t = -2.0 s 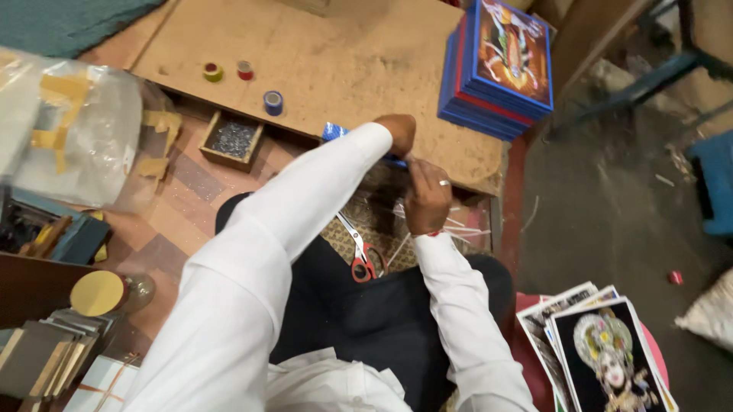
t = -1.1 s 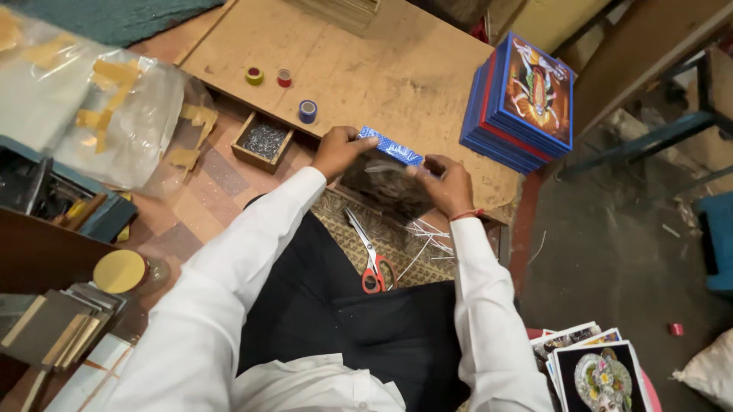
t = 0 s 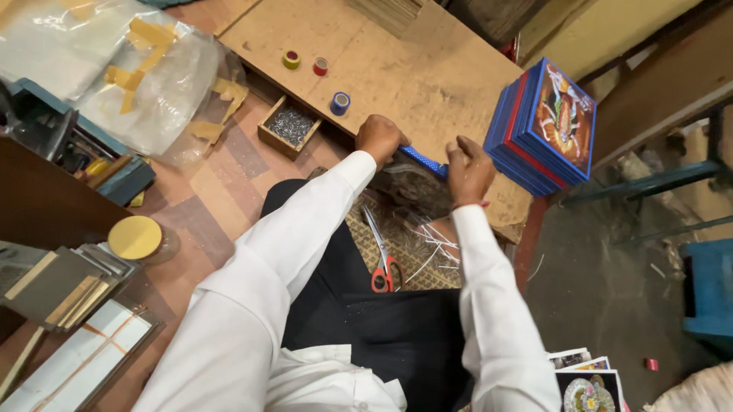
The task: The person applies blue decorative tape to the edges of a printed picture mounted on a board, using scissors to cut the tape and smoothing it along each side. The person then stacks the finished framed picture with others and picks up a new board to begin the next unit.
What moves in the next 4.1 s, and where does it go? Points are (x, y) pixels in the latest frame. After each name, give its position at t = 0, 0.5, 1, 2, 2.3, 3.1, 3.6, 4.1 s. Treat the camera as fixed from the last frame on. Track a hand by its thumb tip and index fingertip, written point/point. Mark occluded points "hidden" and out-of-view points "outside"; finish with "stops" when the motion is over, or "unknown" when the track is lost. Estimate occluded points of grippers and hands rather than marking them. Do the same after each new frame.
Krishna picture board with blue taped edges: (415, 181) (411, 178) (416, 186) (420, 186) (427, 190) (430, 193) (430, 197) (425, 193)
left hand: (408, 138)/(401, 140) (405, 138)/(397, 140) (404, 160)/(416, 144) (398, 156)/(395, 145) (426, 174)/(426, 161) (424, 182)/(434, 168) (423, 178)/(438, 168) (432, 168)/(438, 158)
right hand: (447, 150)/(454, 145) (424, 164)/(420, 154) (434, 173)/(448, 151) (471, 196)/(474, 194) (450, 196)/(461, 203) (390, 206)/(400, 212) (379, 210)/(394, 207) (390, 204)/(401, 207)

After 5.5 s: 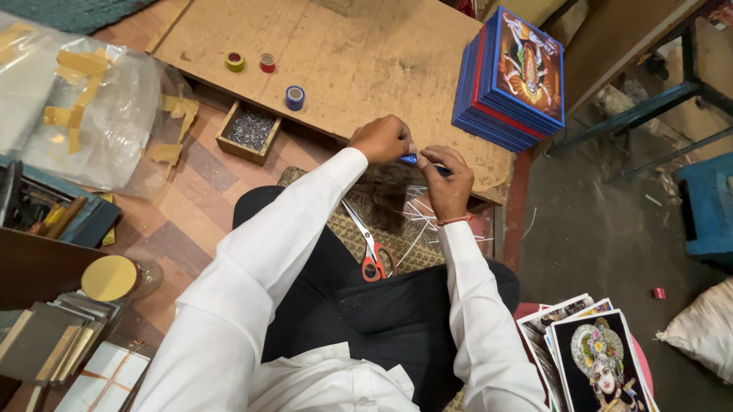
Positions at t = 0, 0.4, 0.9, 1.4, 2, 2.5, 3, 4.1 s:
left hand: (411, 148)/(406, 146) (410, 150)/(403, 150) (409, 140)/(404, 141) (409, 149)/(407, 148) (410, 151)/(405, 149) (406, 149)/(397, 148) (395, 136)/(402, 118) (396, 154)/(400, 148)

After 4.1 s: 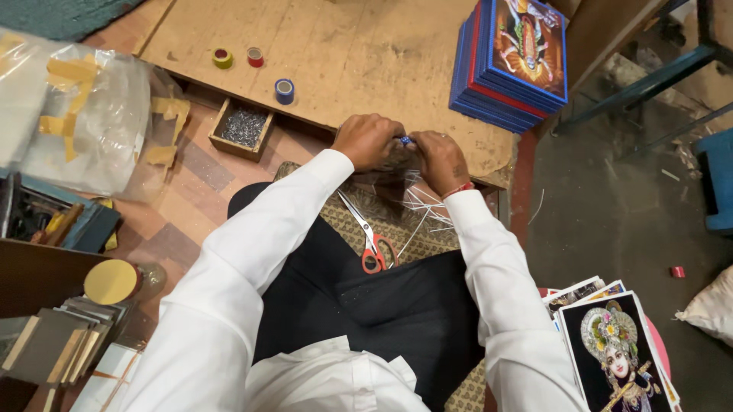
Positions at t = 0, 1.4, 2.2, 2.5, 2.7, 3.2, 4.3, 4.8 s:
Krishna picture board with blue taped edges: (399, 166) (408, 132) (368, 118) (378, 130) stops
left hand: (393, 142)/(397, 137) (336, 83)/(312, 71) (331, 129)/(330, 123) (341, 135)/(339, 138) (344, 172)/(320, 150) (334, 165)/(316, 156) (322, 127)/(329, 119) (330, 127)/(331, 125)
right hand: (416, 147)/(414, 139) (505, 128)/(494, 131) (451, 164)/(447, 164) (469, 173)/(473, 170) (426, 180)/(442, 163) (422, 174)/(432, 165) (390, 127)/(425, 102) (314, 183)/(319, 152)

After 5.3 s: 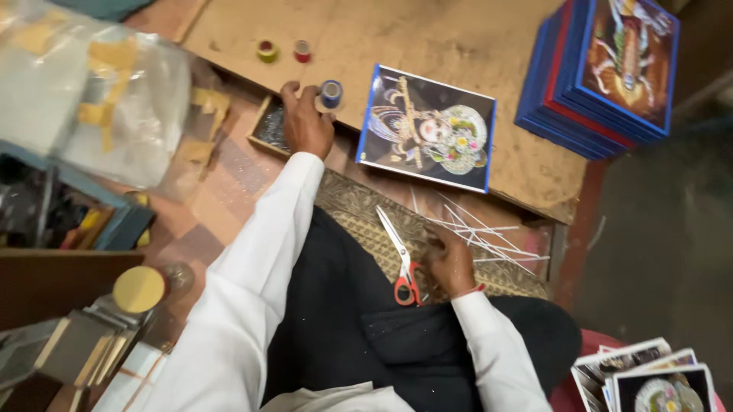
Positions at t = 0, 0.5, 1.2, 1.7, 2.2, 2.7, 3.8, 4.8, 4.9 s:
roll of blue decorative tape: (330, 95) (360, 112) (418, 211) (381, 199) (327, 165) (330, 162) (336, 166) hidden hidden
left hand: (333, 115)/(325, 90) (364, 124)/(361, 108) (410, 218)/(409, 206) (392, 207)/(381, 200) (341, 180)/(313, 176) (340, 177)/(335, 175) (350, 180)/(340, 176) (351, 176)/(347, 174) (351, 176)/(346, 174)
right hand: (424, 247)/(424, 227) (424, 219)/(426, 204) (432, 210)/(430, 205) (456, 200)/(458, 203) (476, 206)/(478, 210) (479, 210)/(481, 216) (487, 208)/(487, 209) stops

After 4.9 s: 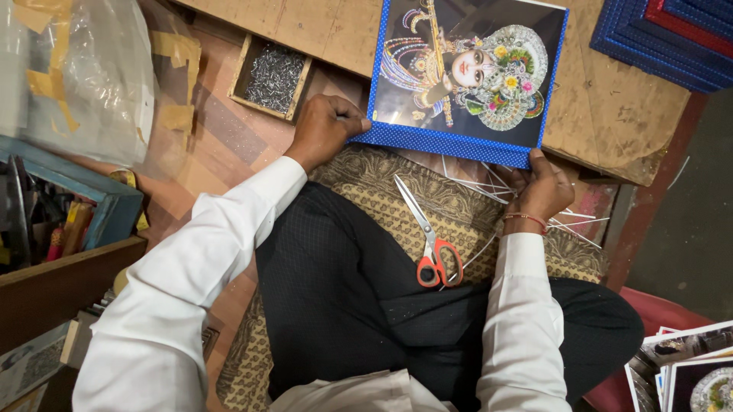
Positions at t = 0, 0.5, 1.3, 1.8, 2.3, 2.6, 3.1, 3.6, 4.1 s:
Krishna picture board with blue taped edges: (465, 71) (464, 70) (464, 62) (464, 54) (465, 56) (465, 56) (477, 56) (480, 58) (484, 60)
roll of blue decorative tape: hidden hidden (345, 126) (352, 122) (352, 123) (354, 131) (359, 133) (364, 136) (365, 137)
orange-handled scissors: (429, 235) (429, 235) (429, 235) (429, 235) (430, 228) (430, 228) (437, 236) (387, 204) (379, 197)
left hand: (366, 125)/(360, 122) (364, 123)/(359, 122) (362, 107)/(362, 112) (367, 102)/(370, 103) (373, 93)/(376, 94) (380, 102)/(381, 103) (385, 107)/(391, 67) (393, 112)/(405, 76) (391, 114)/(407, 78)
right hand: (537, 151)/(537, 157) (534, 154)/(539, 155) (353, 162)/(379, 113) (496, 144)/(536, 120) (443, 225)/(452, 215) (429, 237)/(450, 226) (446, 226)/(432, 225) (417, 185)/(390, 197) (397, 183)/(381, 189)

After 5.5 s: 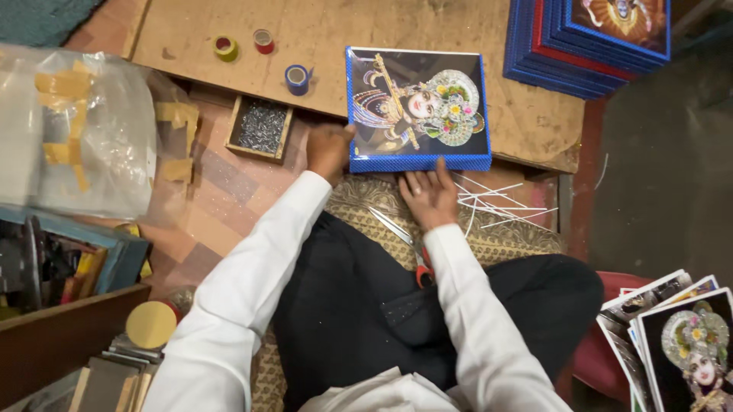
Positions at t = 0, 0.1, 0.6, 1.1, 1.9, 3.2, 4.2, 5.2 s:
Krishna picture board with blue taped edges: (418, 108) (417, 105) (455, 68) (421, 139) (417, 148) (418, 153) (419, 148) (429, 139)
left hand: (354, 122)/(348, 126) (357, 126)/(352, 136) (375, 128)/(331, 78) (376, 131)/(367, 115) (362, 119)/(354, 126) (374, 106)/(366, 117) (389, 131)/(386, 124) (358, 49)/(360, 47)
right hand: (441, 156)/(425, 155) (434, 142)/(423, 140) (457, 133)/(464, 117) (446, 139)/(436, 129) (500, 147)/(499, 151) (429, 161)/(427, 139) (454, 146)/(454, 138) (559, 120)/(555, 113)

